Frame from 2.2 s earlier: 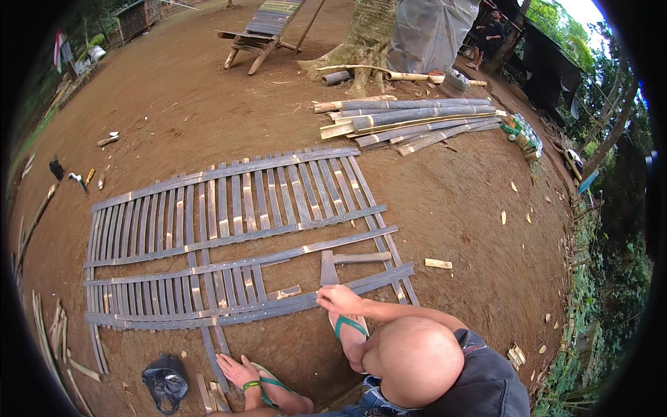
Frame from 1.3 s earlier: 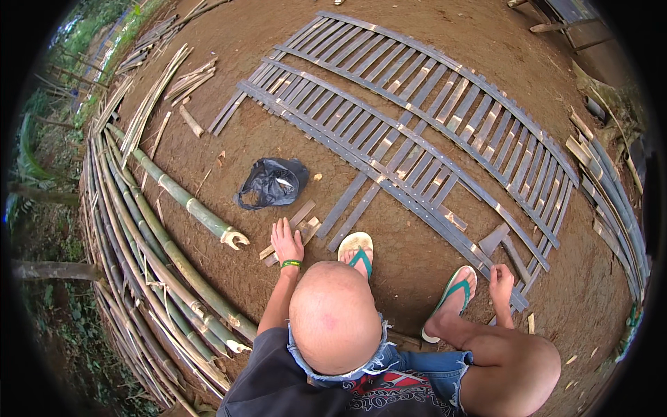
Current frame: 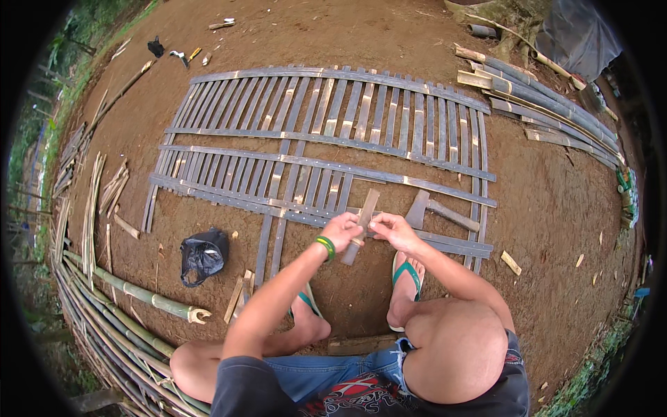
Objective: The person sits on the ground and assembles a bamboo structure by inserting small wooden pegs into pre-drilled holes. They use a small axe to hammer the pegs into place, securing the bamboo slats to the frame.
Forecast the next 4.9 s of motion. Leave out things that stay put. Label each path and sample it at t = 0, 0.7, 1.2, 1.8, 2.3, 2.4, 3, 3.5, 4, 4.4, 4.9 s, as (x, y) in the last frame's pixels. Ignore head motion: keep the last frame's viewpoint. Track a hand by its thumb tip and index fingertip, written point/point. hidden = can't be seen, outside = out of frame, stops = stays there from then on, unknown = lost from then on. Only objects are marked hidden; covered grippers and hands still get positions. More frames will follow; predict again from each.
short brown bamboo slat: (362, 224) (363, 207) (364, 195) (362, 195) stops
left hand: (360, 227)/(358, 220) (346, 242)/(346, 214) (343, 237)/(346, 215) (344, 238)/(347, 215) (345, 238)/(351, 217) (344, 238)/(351, 218) (345, 239)/(352, 218) (346, 238)/(348, 215) (344, 238)/(349, 216) (346, 235)/(349, 213) (375, 201)/(372, 198)
right hand: (372, 224)/(370, 226) (363, 193)/(361, 196) (366, 186)/(366, 189) (361, 194)/(362, 197) (361, 200)/(361, 198) (362, 197)/(364, 194) (368, 179)/(369, 179) (368, 181)/(369, 181) (368, 182)/(369, 182) (371, 175)/(372, 174) (378, 204)/(379, 201)

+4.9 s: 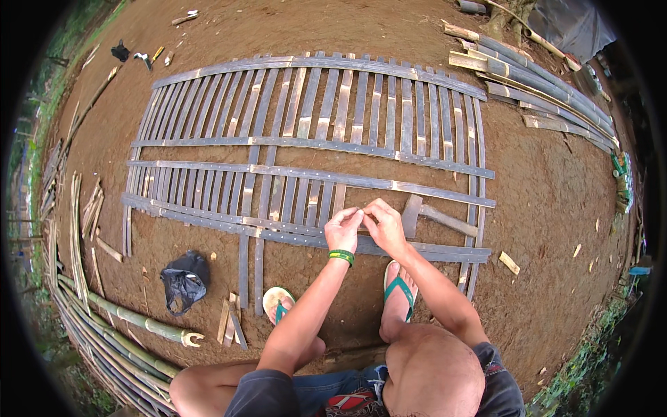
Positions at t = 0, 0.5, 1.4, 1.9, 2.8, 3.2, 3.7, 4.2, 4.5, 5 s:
small axe with wooden handle: (431, 213) (431, 213) (423, 214) (431, 219) (381, 166) (379, 168) (378, 168) (378, 178) (366, 182) (359, 184)
left hand: (359, 211)/(356, 207) (311, 181)/(309, 179) (326, 183)/(322, 181) (337, 179)/(334, 177) (337, 182)/(335, 178) (338, 182)/(335, 178) (338, 183)/(336, 178) (341, 184)/(339, 179) stops
right hand: (363, 216)/(364, 212) (401, 232)/(404, 224) (429, 223)/(434, 206) (437, 227)/(442, 217) (374, 186)/(384, 181) (374, 187)/(383, 182) (374, 187)/(385, 180) (374, 194)/(383, 186) (367, 198)/(379, 190) (363, 200)/(374, 192)

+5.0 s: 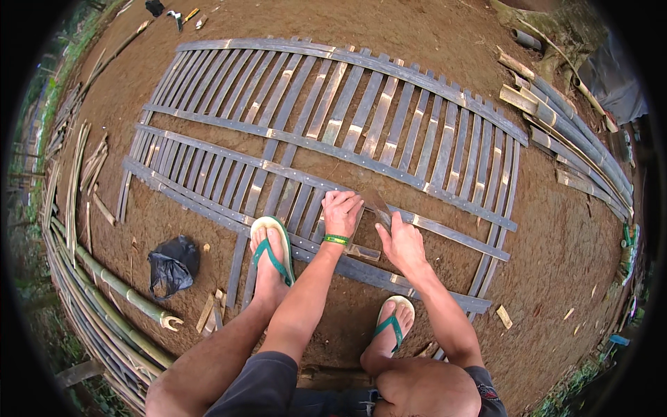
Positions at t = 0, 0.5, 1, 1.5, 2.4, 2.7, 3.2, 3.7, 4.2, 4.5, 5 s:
small axe with wooden handle: (379, 210) (390, 208) (390, 197) (389, 199) (374, 210) (374, 209) (399, 218) (432, 251) (437, 259) (441, 260) (432, 259)
left hand: (360, 204)/(360, 197) (357, 205)/(355, 193) (355, 234)/(341, 186) (353, 237)/(339, 188) unknown
right hand: (379, 227)/(393, 220) (383, 226)/(396, 215) (380, 220)/(393, 206) (376, 218)/(389, 210) (377, 224)/(389, 217) (375, 223)/(388, 216) (393, 235)/(407, 225) (430, 263)/(444, 257) (438, 269)/(452, 261) stops

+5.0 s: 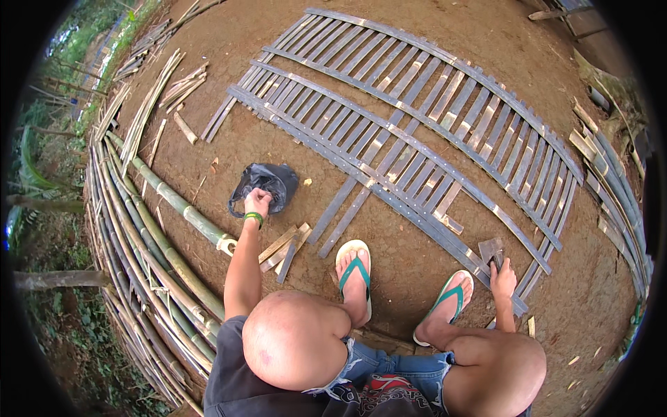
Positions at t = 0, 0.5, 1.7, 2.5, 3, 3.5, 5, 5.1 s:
small axe with wooden handle: (494, 255) (493, 254) (490, 255) (491, 256) (490, 256) (491, 257) (446, 231) (453, 232)
left hand: (271, 195)/(269, 194) (276, 154)/(284, 153) (419, 191)/(426, 181) (427, 218)/(426, 213) (428, 219)/(427, 215) (427, 219)/(425, 216) (431, 225)/(433, 219) (432, 224)/(434, 218)
right hand: (495, 266)/(507, 263) (492, 264)/(504, 262) (488, 263)/(501, 262) (489, 264)/(502, 265) (489, 265)/(501, 265) (489, 265)/(501, 264) (443, 244)/(454, 241) (448, 242)/(459, 241)

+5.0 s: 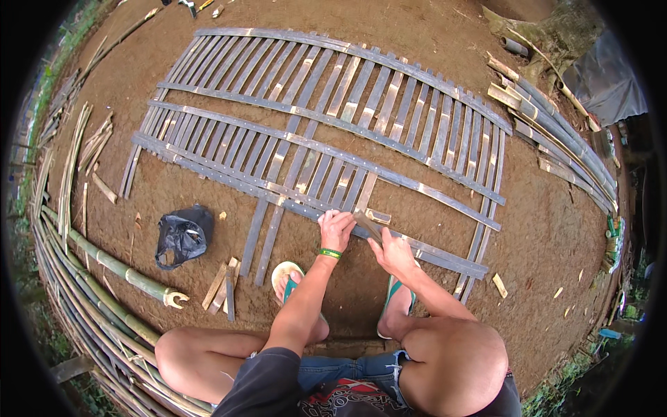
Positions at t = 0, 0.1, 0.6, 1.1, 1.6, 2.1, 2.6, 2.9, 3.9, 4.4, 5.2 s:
small axe with wooden handle: (370, 226) (378, 224) (392, 229) (387, 223) (377, 225) (387, 229) (381, 233) (388, 224) (377, 222) (386, 225) (368, 226)
left hand: (354, 224)/(355, 217) (355, 222)/(355, 216) (337, 213)/(326, 190) unknown
right hand: (371, 241)/(382, 233) (376, 237)/(388, 231) (386, 242)/(396, 233) (378, 237)/(386, 225) (379, 235)/(387, 224) (381, 234)/(381, 245) (371, 234)/(369, 244) (377, 229)/(377, 235) (371, 233)/(378, 227) (368, 235)/(377, 230) (369, 240)/(382, 236)

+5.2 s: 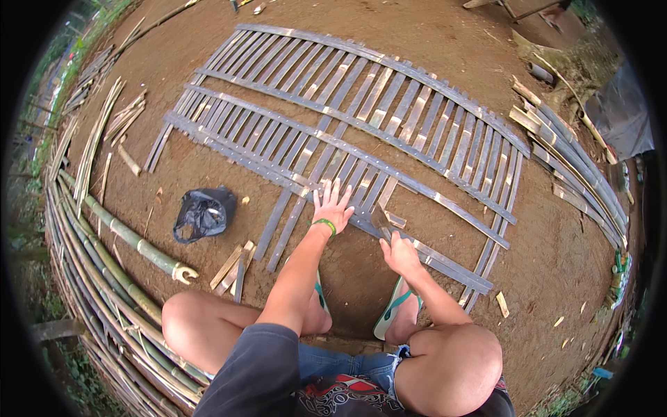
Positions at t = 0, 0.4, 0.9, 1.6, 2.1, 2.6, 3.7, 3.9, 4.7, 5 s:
small axe with wooden handle: (384, 227) (436, 238) (446, 256) (438, 252) (440, 250) (432, 245) (431, 249) (429, 246) stops
left hand: (352, 208)/(349, 185) (234, 196)/(229, 201) (223, 215)/(218, 217) (218, 209)/(214, 217) (117, 166)/(98, 169) (137, 129)/(134, 121) (264, 176)/(262, 169) (265, 179)/(264, 172) (286, 185)/(289, 181) (331, 176)/(332, 170)
right hand: (382, 241)/(395, 239) (428, 247)/(431, 251) (440, 261)/(445, 261) (432, 261)/(444, 260) (431, 258)/(441, 258) (428, 256)/(440, 257) (426, 255)/(438, 257) (425, 253)/(437, 255) (422, 256)/(433, 257) (421, 258)/(431, 258)

